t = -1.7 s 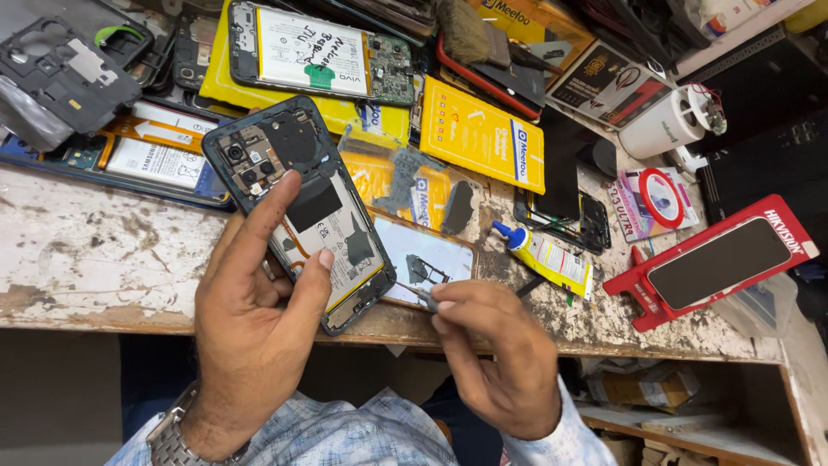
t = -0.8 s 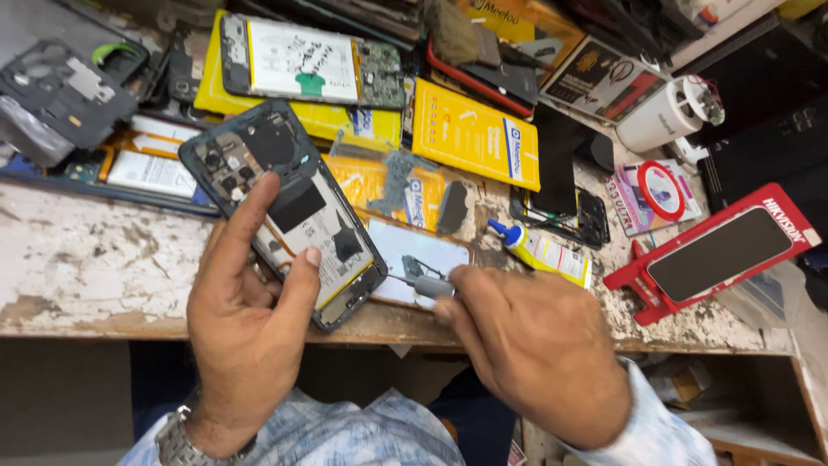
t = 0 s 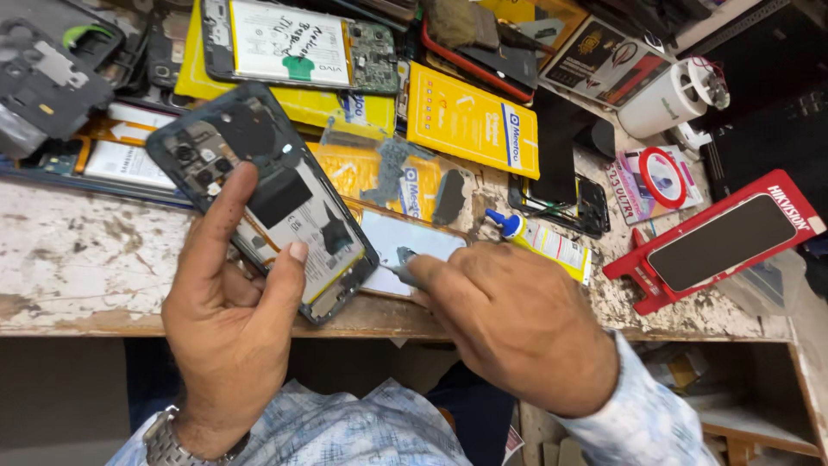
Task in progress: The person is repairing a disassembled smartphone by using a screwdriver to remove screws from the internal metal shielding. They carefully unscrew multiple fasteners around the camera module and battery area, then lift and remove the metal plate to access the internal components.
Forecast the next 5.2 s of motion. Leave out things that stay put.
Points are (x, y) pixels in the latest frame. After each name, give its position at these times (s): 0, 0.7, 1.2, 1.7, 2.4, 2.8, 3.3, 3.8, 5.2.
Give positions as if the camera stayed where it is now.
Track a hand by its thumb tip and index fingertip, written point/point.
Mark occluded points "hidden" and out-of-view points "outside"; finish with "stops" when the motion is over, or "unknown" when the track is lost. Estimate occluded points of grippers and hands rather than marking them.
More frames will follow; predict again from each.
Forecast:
opened dark teal smartphone with exposed cameras: (264, 202) (267, 195) (291, 219) (299, 230) (299, 232) (302, 232) (298, 229) (300, 233) (311, 236)
silver precision screwdriver: (409, 274) (469, 292) (424, 240) (423, 242) (416, 252) (417, 252) (420, 254) (414, 263) (419, 273)
left hand: (294, 253)/(241, 175) (300, 244)/(285, 195) (324, 258)/(325, 225) (326, 257)/(332, 241) (326, 259)/(332, 243) (326, 259)/(333, 240) (325, 257)/(330, 237) (323, 258)/(330, 239) (328, 256)/(338, 241)
right hand: (434, 304)/(417, 271) (474, 299)/(479, 284) (432, 246)/(435, 224) (429, 251)/(431, 227) (425, 259)/(433, 236) (426, 260)/(434, 237) (428, 264)/(437, 241) (418, 272)/(438, 248) (423, 280)/(443, 257)

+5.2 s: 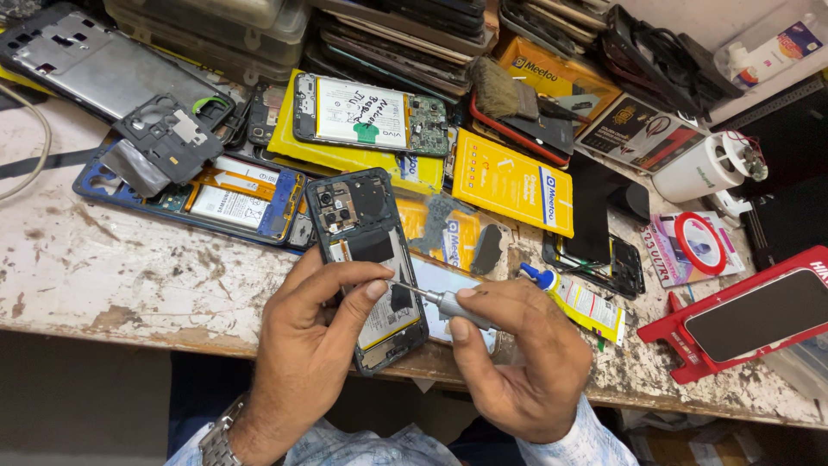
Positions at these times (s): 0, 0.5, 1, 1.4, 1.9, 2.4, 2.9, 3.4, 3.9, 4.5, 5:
opened dark teal smartphone with exposed cameras: (366, 269) (360, 256) (346, 245) (347, 245) (348, 245) (343, 243) (345, 239) (341, 238) (347, 247) (350, 252) (353, 251)
silver precision screwdriver: (457, 307) (480, 320) (446, 340) (439, 336) (440, 337) (441, 329) (439, 327) (432, 329) (440, 289) (431, 285) (438, 284)
left hand: (379, 287)/(388, 275) (369, 284)/(374, 278) (360, 276)/(366, 267) (360, 276)/(365, 270) (361, 277)/(366, 269) (357, 279)/(363, 271) (354, 277)/(359, 267) (352, 276)/(357, 265) (357, 278)/(364, 268) stops
right hand: (459, 314)/(478, 294) (486, 330)/(494, 312) (455, 355)/(459, 336) (450, 357)/(448, 335) (455, 364)/(459, 330) (450, 344)/(463, 319) (442, 354)/(453, 319) (440, 354)/(442, 318) (453, 306)/(461, 275) (440, 301)/(443, 272) (449, 301)/(454, 271)

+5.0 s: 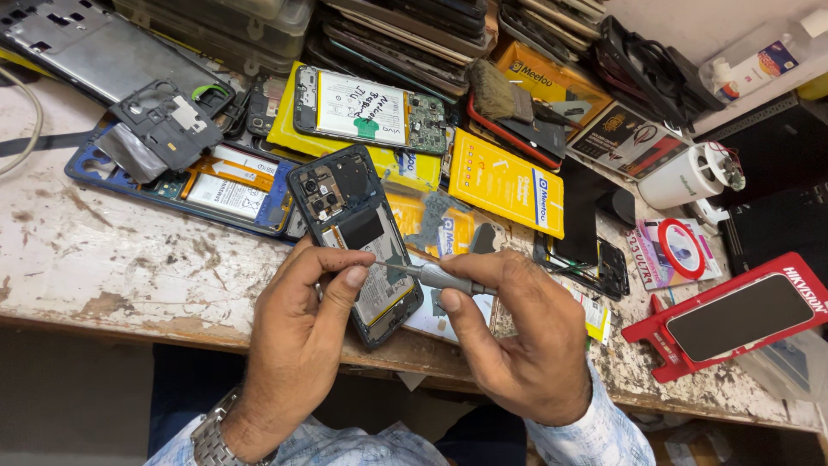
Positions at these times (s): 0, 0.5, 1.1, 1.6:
silver precision screwdriver: (440, 277) (438, 278) (483, 305) (473, 302)
right hand: (451, 294)/(457, 265) (447, 293)/(451, 265) (490, 316)/(497, 295) (477, 314)/(484, 294)

